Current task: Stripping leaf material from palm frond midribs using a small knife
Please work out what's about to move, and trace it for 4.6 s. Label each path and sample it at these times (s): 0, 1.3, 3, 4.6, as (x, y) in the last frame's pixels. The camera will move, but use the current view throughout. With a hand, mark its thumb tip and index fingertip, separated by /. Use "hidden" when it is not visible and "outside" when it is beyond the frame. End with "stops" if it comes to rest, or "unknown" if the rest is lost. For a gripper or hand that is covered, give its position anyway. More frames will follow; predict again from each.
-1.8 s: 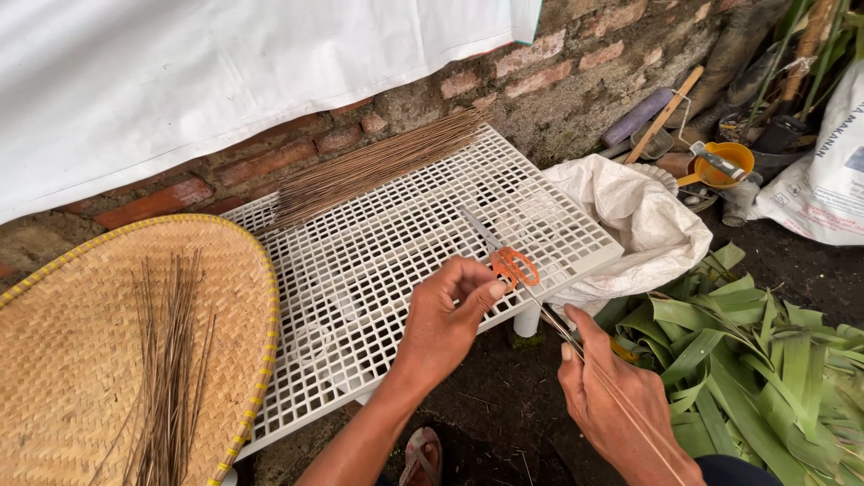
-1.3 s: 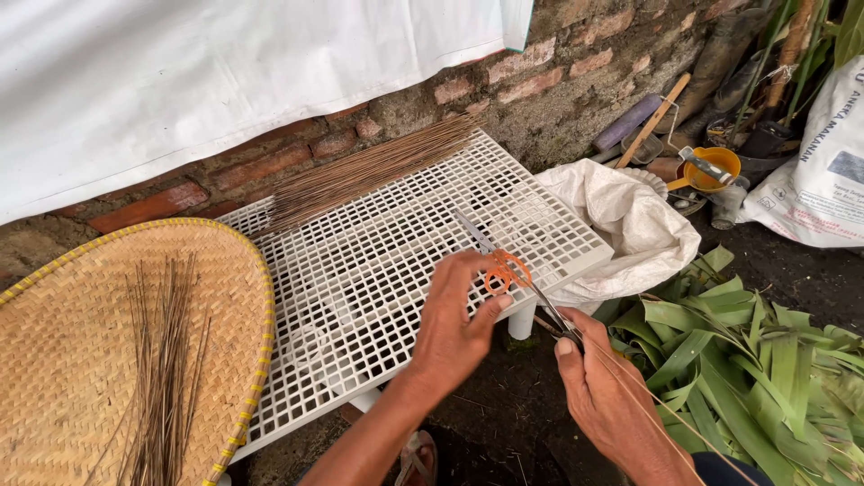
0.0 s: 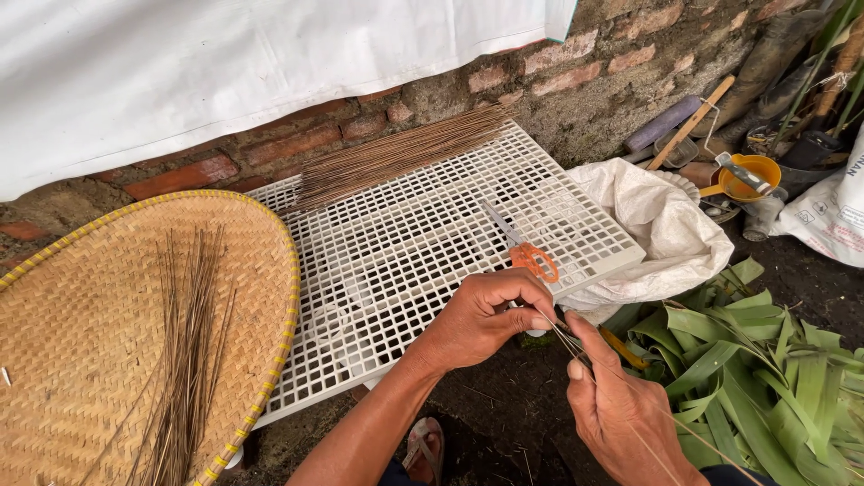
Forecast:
small black-handled knife: (571, 347) (573, 318) (658, 275) (559, 294)
thin brown palm midrib: (601, 381) (684, 421) (584, 325) hidden
left hand: (550, 319)/(552, 320) (614, 336)/(617, 368) (556, 288)/(568, 297) (197, 282)/(139, 280)
right hand: (578, 371)/(579, 318) (580, 349)/(597, 285) (656, 286)/(648, 285) (555, 305)/(561, 277)

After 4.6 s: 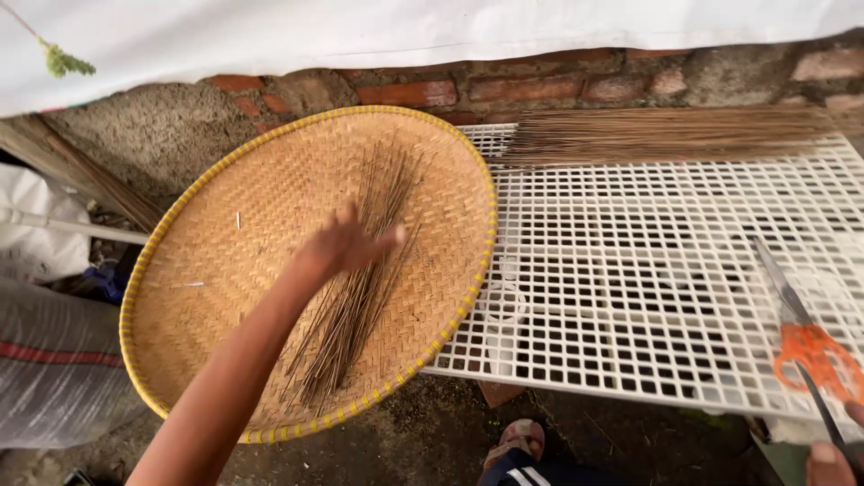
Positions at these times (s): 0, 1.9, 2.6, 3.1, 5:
small black-handled knife: (833, 429) hidden hidden outside hidden
left hand: (404, 228)/(351, 200) (609, 170)/(617, 157) (606, 152)/(633, 141) (635, 147)/(660, 134) (585, 154)/(584, 156)

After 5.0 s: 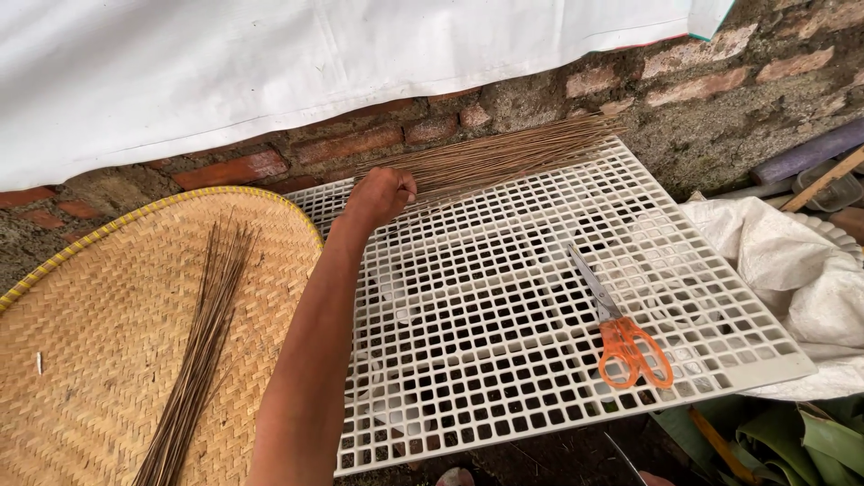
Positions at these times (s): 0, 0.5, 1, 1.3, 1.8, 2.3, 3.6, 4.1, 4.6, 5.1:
small black-handled knife: hidden hidden hidden (598, 188) (542, 161) (558, 133) (765, 427) (785, 463) (748, 447) outside
thin brown palm midrib: hidden hidden hidden (479, 199) (411, 151) (293, 67) (454, 214) (467, 344) (508, 360) (544, 408)
left hand: (414, 198)/(415, 200) (418, 196)/(419, 198) (384, 195)/(409, 198) (405, 192)/(415, 195) (330, 178)/(357, 179) (226, 168)/(247, 149) (603, 355)/(604, 372) (683, 450)/(695, 448) (724, 454)/(708, 445) outside

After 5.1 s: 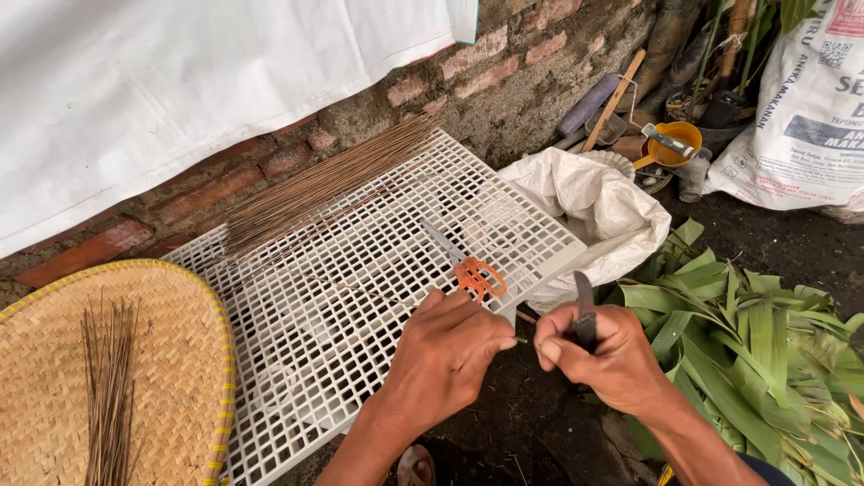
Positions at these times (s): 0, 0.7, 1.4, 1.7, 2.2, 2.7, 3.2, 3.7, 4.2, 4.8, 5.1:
small black-handled knife: (586, 313) (588, 328) (564, 310) (549, 331) (556, 336) (539, 350) (546, 344) (544, 348) (534, 356) stops
thin brown palm midrib: (378, 311) (364, 284) (515, 342) (519, 344) (520, 352) (517, 349) (514, 347) (516, 351) (518, 354) stops
left hand: (508, 334)/(504, 346) (511, 344)/(516, 345) (507, 337)/(507, 344) (507, 338)/(511, 345) (511, 343)/(511, 353) (509, 346)/(510, 351) (506, 342)/(509, 349) (509, 344)/(511, 353) (514, 349)/(512, 358) stops
right hand: (542, 339)/(544, 349) (542, 341)/(537, 337) (564, 336)/(534, 316) (548, 358)/(528, 336) (557, 359)/(530, 348) (548, 376)/(530, 341) (557, 369)/(548, 342) (553, 374)/(545, 346) (547, 379)/(538, 353) (547, 381)/(538, 358) (547, 387)/(543, 352)

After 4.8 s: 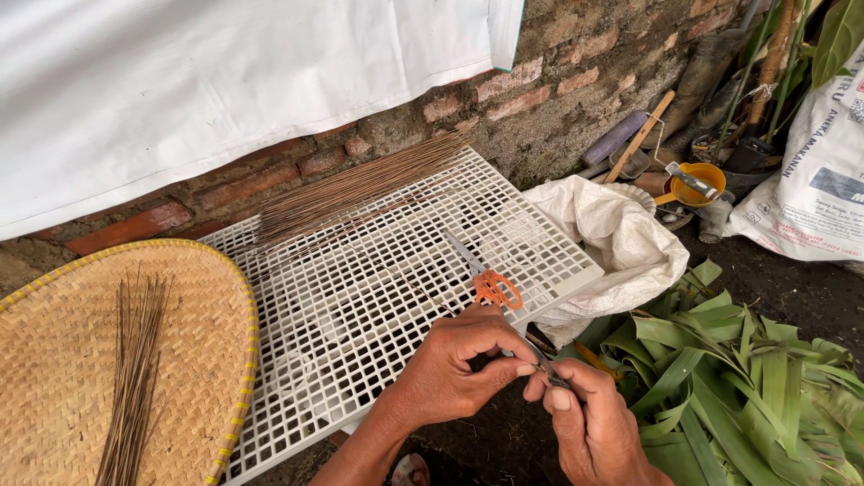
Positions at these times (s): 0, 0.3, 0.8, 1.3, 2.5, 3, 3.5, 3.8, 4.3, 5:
small black-handled knife: (549, 373) (549, 373) (544, 392) (554, 391) (554, 387) (548, 387) (550, 376) (554, 380) (550, 380) (546, 384)
left hand: (535, 360)/(531, 365) (535, 360)/(531, 365) (526, 360)/(531, 376) (537, 367)/(532, 375) (536, 364)/(530, 373) (535, 365)/(529, 375) (529, 371)/(534, 342) (518, 357)/(513, 360) (533, 370)/(535, 366) (514, 362)/(518, 373)
right hand: (561, 392)/(553, 370) (561, 398)/(559, 365) (552, 403)/(541, 382) (553, 396)/(535, 396) (555, 394)/(539, 382) (547, 390)/(541, 391) (554, 389)/(547, 399) (559, 393)/(556, 400) (550, 389)/(549, 384) (543, 389)/(537, 393)

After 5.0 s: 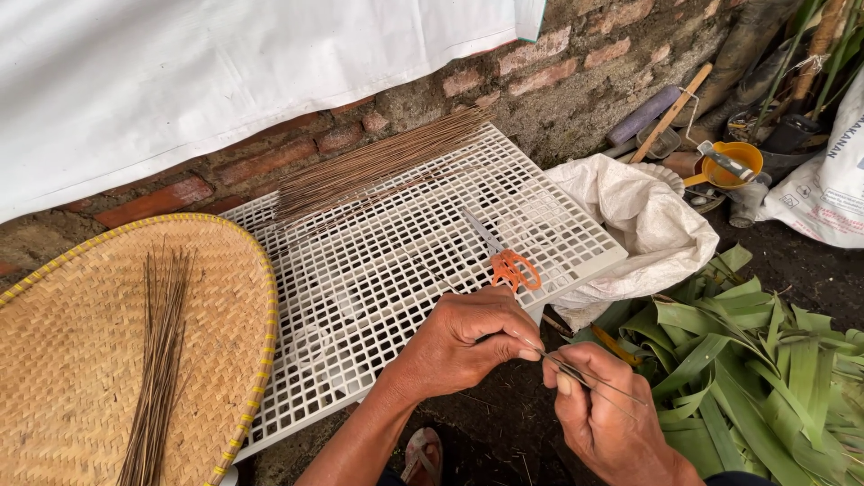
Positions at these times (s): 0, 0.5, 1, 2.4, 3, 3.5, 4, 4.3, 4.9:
small black-handled knife: (564, 367) (561, 360) (567, 355) (572, 345) (563, 345) (559, 351) (565, 346) (552, 346) (562, 351)
thin brown palm midrib: (551, 358) (555, 355) (547, 343) (559, 338) (562, 337) (561, 343) (575, 340) (604, 344) (621, 357)
left hand: (533, 344)/(536, 355) (550, 346)/(547, 354) (536, 331)/(527, 334) (551, 336)/(543, 332) (553, 333)/(544, 338) (540, 334)/(536, 339) (534, 330)/(532, 330) (544, 337)/(536, 339) (522, 332)/(520, 333)
right hand: (561, 372)/(554, 376) (558, 373)/(567, 341) (572, 374)/(569, 360) (571, 369)/(577, 349) (563, 366)/(561, 326) (560, 369)/(556, 332) (569, 368)/(564, 332) (554, 369)/(552, 328) (563, 374)/(563, 332)

